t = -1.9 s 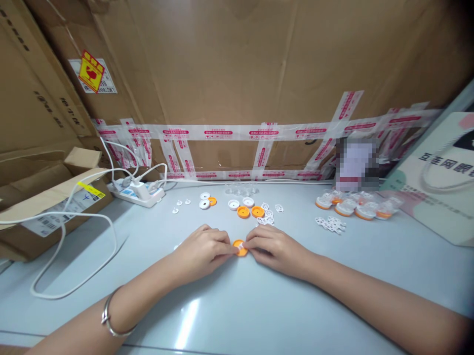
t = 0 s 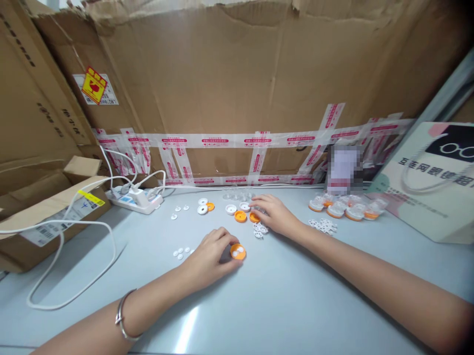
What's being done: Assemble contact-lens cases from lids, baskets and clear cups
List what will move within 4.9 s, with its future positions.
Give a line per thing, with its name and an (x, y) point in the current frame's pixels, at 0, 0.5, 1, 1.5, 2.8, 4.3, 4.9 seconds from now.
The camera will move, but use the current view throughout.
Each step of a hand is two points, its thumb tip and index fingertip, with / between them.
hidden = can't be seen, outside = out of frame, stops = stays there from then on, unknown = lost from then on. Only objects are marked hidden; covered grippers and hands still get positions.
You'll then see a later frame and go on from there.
orange round lid: (238, 252) (233, 247) (232, 238) (236, 245) (238, 248) (234, 252) hidden
white round lid insert: (244, 206) (244, 205) (239, 225) (236, 233) (237, 240) (235, 247) (235, 243)
left hand: (240, 261)/(242, 248) (237, 256)/(237, 244) (236, 245)/(237, 232) (237, 249)/(243, 244) (235, 250)/(235, 243) (236, 258)/(232, 238) (240, 258)/(236, 242)
right hand: (251, 212)/(246, 209) (249, 205)/(248, 209) (245, 226)/(244, 227) (241, 232)/(243, 236) (244, 238)/(245, 242) (251, 246)/(241, 257) (240, 253)/(237, 248)

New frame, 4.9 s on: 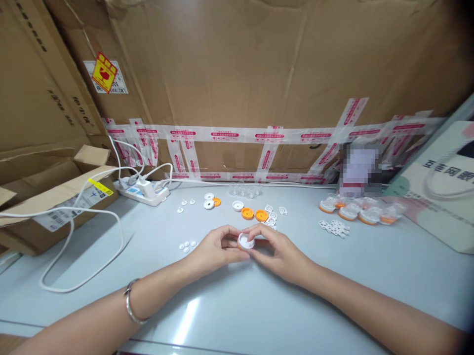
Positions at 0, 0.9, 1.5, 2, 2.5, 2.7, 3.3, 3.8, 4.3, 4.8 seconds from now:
white round lid insert: (246, 241) (246, 246) (244, 248) stops
white lens basket: hidden (274, 216) (272, 217) (255, 229) (245, 236) (244, 235) (241, 231) (248, 235) (248, 236) (250, 239)
white basket holder stem: hidden hidden hidden hidden hidden hidden (281, 205) (250, 234) (249, 236) (251, 239)
left hand: (251, 256)/(246, 240) (245, 243)/(247, 231) (244, 254)/(252, 244) (246, 236)/(251, 234) (248, 242)/(247, 238) (247, 241)/(246, 237) (245, 237)/(243, 229) (243, 241)/(252, 232) (244, 241)/(250, 234) (247, 244)/(250, 241)
right hand: (251, 251)/(248, 245) (255, 247)/(250, 227) (271, 220)/(275, 224) (264, 227)/(261, 230) (297, 215)/(297, 216) (328, 221)/(331, 216) (286, 207)/(288, 205) (253, 231)/(250, 230) (253, 234)/(248, 234) (246, 240)/(250, 241)

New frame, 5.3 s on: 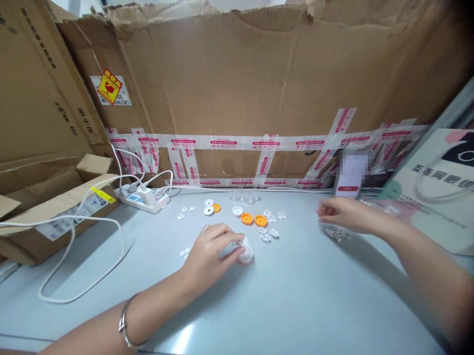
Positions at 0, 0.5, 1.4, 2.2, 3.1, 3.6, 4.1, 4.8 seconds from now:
white lens basket: (244, 242) (240, 235) (239, 232) (240, 232) hidden hidden hidden hidden
white basket holder stem: (241, 243) (237, 237) (237, 233) (240, 234) (246, 245) (255, 231) (245, 248) (244, 249)
white lens basket: (271, 219) (271, 219) (273, 218) (254, 244) (249, 244) (260, 229) (246, 246) hidden
left hand: (241, 247)/(246, 239) (239, 241)/(242, 234) (240, 236)/(240, 231) (242, 236)/(246, 235) (246, 244)/(247, 252) (246, 251)/(243, 236) (248, 265)/(246, 249) (248, 264)/(245, 253)
right hand: (317, 216)/(319, 219) (324, 231)/(323, 225) (274, 218)/(275, 219) (257, 248)/(255, 245) (250, 249)/(245, 245) (255, 234)/(252, 229) (249, 248)/(238, 243) (248, 252)/(238, 252)

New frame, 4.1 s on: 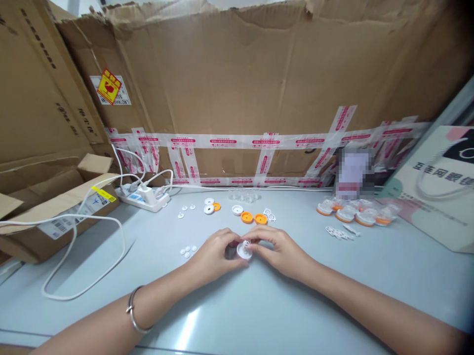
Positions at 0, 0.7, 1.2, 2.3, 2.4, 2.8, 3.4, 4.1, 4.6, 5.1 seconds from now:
white round lid insert: (244, 251) (242, 252) (241, 251) (235, 231) (235, 232) (236, 235) (237, 238) (236, 238) (235, 230) (234, 229)
white basket holder stem: (245, 246) (244, 247) (244, 247) (234, 225) (234, 226) (236, 227) (237, 229) (239, 229) (233, 222) (232, 221)
white lens basket: (246, 244) hidden hidden (233, 222) (233, 223) (233, 225) (234, 227) (236, 227) (229, 220) (227, 219)
clear plastic cup: (257, 196) (257, 196) (257, 196) (253, 184) (249, 191) (240, 215) (237, 225) (238, 228) (232, 221) (231, 220)
left hand: (248, 262)/(246, 247) (247, 262)/(245, 251) (248, 262)/(244, 251) (241, 242)/(238, 229) (242, 242)/(239, 229) (243, 244)/(245, 232) (243, 244)/(247, 233) (244, 246)/(244, 234) (241, 237)/(243, 224) (239, 235)/(242, 226)
right hand: (249, 246)/(238, 241) (248, 250)/(238, 250) (245, 253)/(237, 250) (253, 187)/(259, 179) (250, 197)/(254, 187) (242, 225)/(241, 212) (241, 232)/(235, 220) (238, 233)/(242, 227) (247, 222)/(247, 217) (240, 230)/(234, 219)

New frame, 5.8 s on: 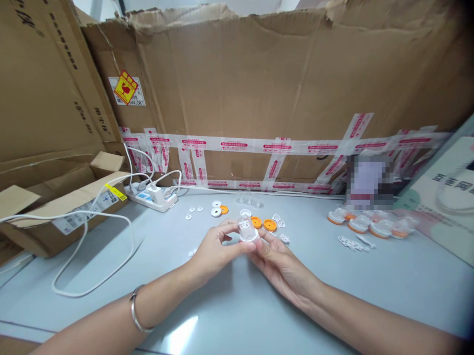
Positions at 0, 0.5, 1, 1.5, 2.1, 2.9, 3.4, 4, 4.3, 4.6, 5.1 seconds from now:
white round lid insert: (249, 236) (254, 238) (312, 208) hidden hidden hidden hidden hidden hidden hidden hidden
white basket holder stem: (246, 227) (258, 232) hidden hidden hidden hidden hidden hidden hidden hidden hidden
white lens basket: (245, 225) (259, 230) hidden hidden hidden hidden hidden hidden hidden hidden hidden
clear plastic cup: (246, 226) (260, 230) (315, 204) hidden hidden hidden hidden hidden hidden hidden hidden
small white gear: (188, 217) (188, 217) (188, 217) hidden hidden (262, 253) (262, 261) (262, 261) (262, 261) (262, 261) hidden
white round lid: (216, 211) (216, 211) (216, 211) (216, 211) (216, 211) (216, 211) (217, 213) (263, 246) (264, 253) (266, 256) (263, 257)
left hand: (254, 243)/(255, 236) (260, 256)/(257, 227) (250, 250)/(258, 236) (209, 209)/(212, 201) (190, 215)/(193, 218) (259, 255)/(266, 255) (220, 217)/(220, 214) (258, 253)/(262, 255) (256, 253)/(263, 253) (256, 260)/(265, 258) (248, 248)/(260, 244)
right hand: (256, 238)/(256, 235) (251, 237)/(249, 227) (310, 212)/(310, 206) (320, 218)/(323, 214) (308, 202)/(310, 197) (288, 210)/(289, 209) (287, 212)/(286, 212) (286, 246)/(279, 239) (275, 266)/(271, 248) (270, 265)/(267, 256) (268, 264)/(265, 255)

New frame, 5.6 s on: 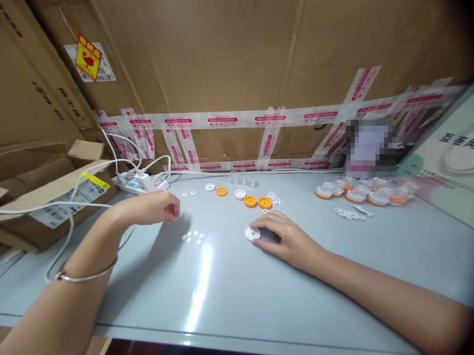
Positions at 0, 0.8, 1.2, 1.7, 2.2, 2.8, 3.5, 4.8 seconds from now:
tiny white gear: hidden (192, 208) (247, 224) (249, 225) (249, 228) stops
left hand: (172, 217)/(175, 221) (199, 214)/(202, 218) (243, 228)/(247, 230) (246, 227)/(248, 229) (248, 234)/(252, 237) (242, 235)/(251, 236) (242, 233)/(256, 233) (244, 242)/(254, 238)
right hand: (257, 240)/(251, 232) (256, 238)/(250, 228) (256, 239)/(249, 223) (255, 241)/(248, 223) (254, 242)/(249, 226) (256, 237)/(252, 232) (257, 236)/(247, 230) (256, 239)/(250, 240)

